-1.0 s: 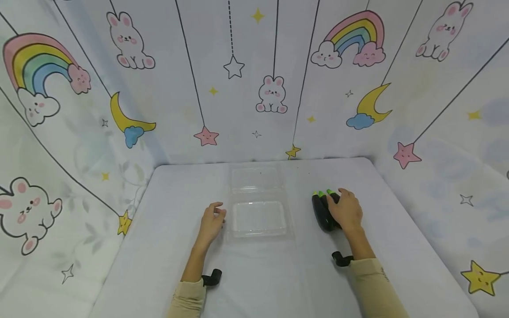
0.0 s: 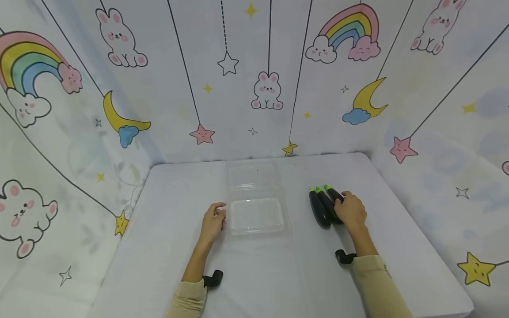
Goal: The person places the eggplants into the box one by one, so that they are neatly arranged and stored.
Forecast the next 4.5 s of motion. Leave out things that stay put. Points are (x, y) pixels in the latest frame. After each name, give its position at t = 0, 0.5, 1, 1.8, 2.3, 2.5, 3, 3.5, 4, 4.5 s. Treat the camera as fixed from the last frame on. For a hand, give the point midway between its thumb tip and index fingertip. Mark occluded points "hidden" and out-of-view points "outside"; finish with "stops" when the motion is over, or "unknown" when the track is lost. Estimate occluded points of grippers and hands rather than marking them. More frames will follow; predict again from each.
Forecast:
dark eggplant with green stem: (337, 198) (338, 198) (339, 195) (324, 186) (312, 186) (306, 185) (296, 187) (286, 186) (278, 187) (267, 189)
right hand: (343, 197) (343, 197) (345, 194) (331, 184) (318, 184) (313, 184) (302, 185) (293, 184) (284, 185) (274, 188)

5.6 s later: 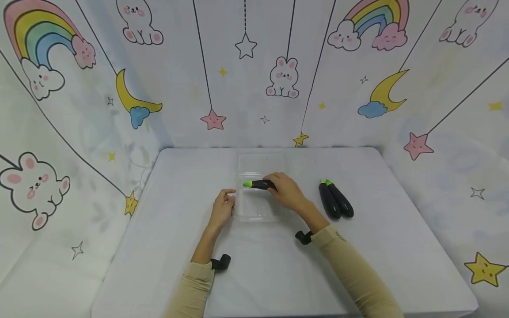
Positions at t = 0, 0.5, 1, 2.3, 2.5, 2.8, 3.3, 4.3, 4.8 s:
right hand: (267, 185) (267, 187) (266, 189) (272, 188) (276, 186) (286, 181) (306, 180) (340, 190) (341, 193)

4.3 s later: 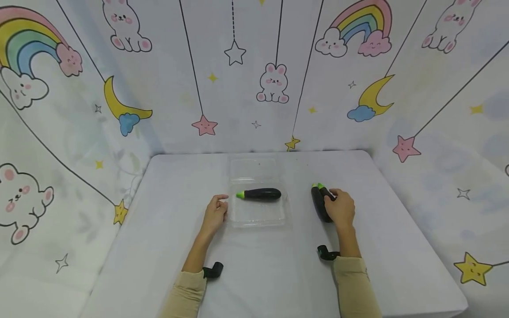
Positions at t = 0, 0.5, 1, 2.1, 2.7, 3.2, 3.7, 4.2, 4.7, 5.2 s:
dark eggplant with green stem: (332, 199) (331, 197) (331, 197) (327, 188) (310, 184) (296, 184) (286, 186) (275, 187) (267, 193) (260, 197)
right hand: (331, 194) (333, 197) (334, 197) (331, 188) (313, 184) (300, 185) (291, 187) (280, 188) (272, 195) (265, 198)

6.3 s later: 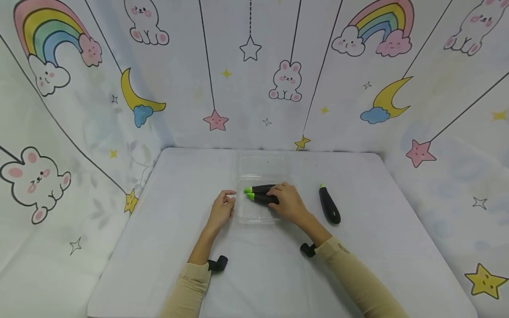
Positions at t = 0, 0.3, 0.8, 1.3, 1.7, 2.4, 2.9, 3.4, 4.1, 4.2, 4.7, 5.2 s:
dark eggplant with green stem: (329, 205) (329, 205) (329, 205) (329, 205) (329, 205) (331, 203) (331, 202) (331, 202) (325, 197) (324, 195) (323, 192) (318, 190)
right hand: (270, 201) (270, 201) (273, 196) (293, 187) (311, 186) (331, 197) (331, 202) (331, 201) (328, 199) (326, 199) (325, 196) (322, 194)

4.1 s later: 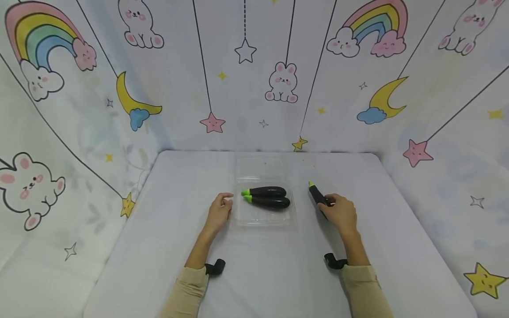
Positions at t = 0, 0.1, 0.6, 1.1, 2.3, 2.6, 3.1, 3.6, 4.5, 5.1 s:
dark eggplant with green stem: (320, 199) (319, 197) (318, 194) (313, 192) (300, 190) (295, 192) (278, 193) (271, 197) (263, 208) (264, 211)
right hand: (325, 201) (324, 200) (323, 197) (320, 195) (307, 192) (301, 194) (285, 195) (277, 199) (269, 212) (272, 213)

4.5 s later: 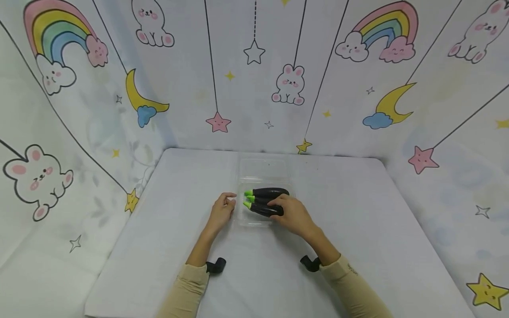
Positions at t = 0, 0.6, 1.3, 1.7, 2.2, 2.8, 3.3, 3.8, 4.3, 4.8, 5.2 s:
left hand: (237, 198) (237, 199) (236, 196) (233, 187) (236, 180) (238, 179) (239, 178) (238, 180) (238, 183) stops
right hand: (271, 213) (274, 214) (275, 203) (295, 178) (295, 178) (295, 178) (295, 179) (294, 181) (300, 181) (305, 196) (304, 211)

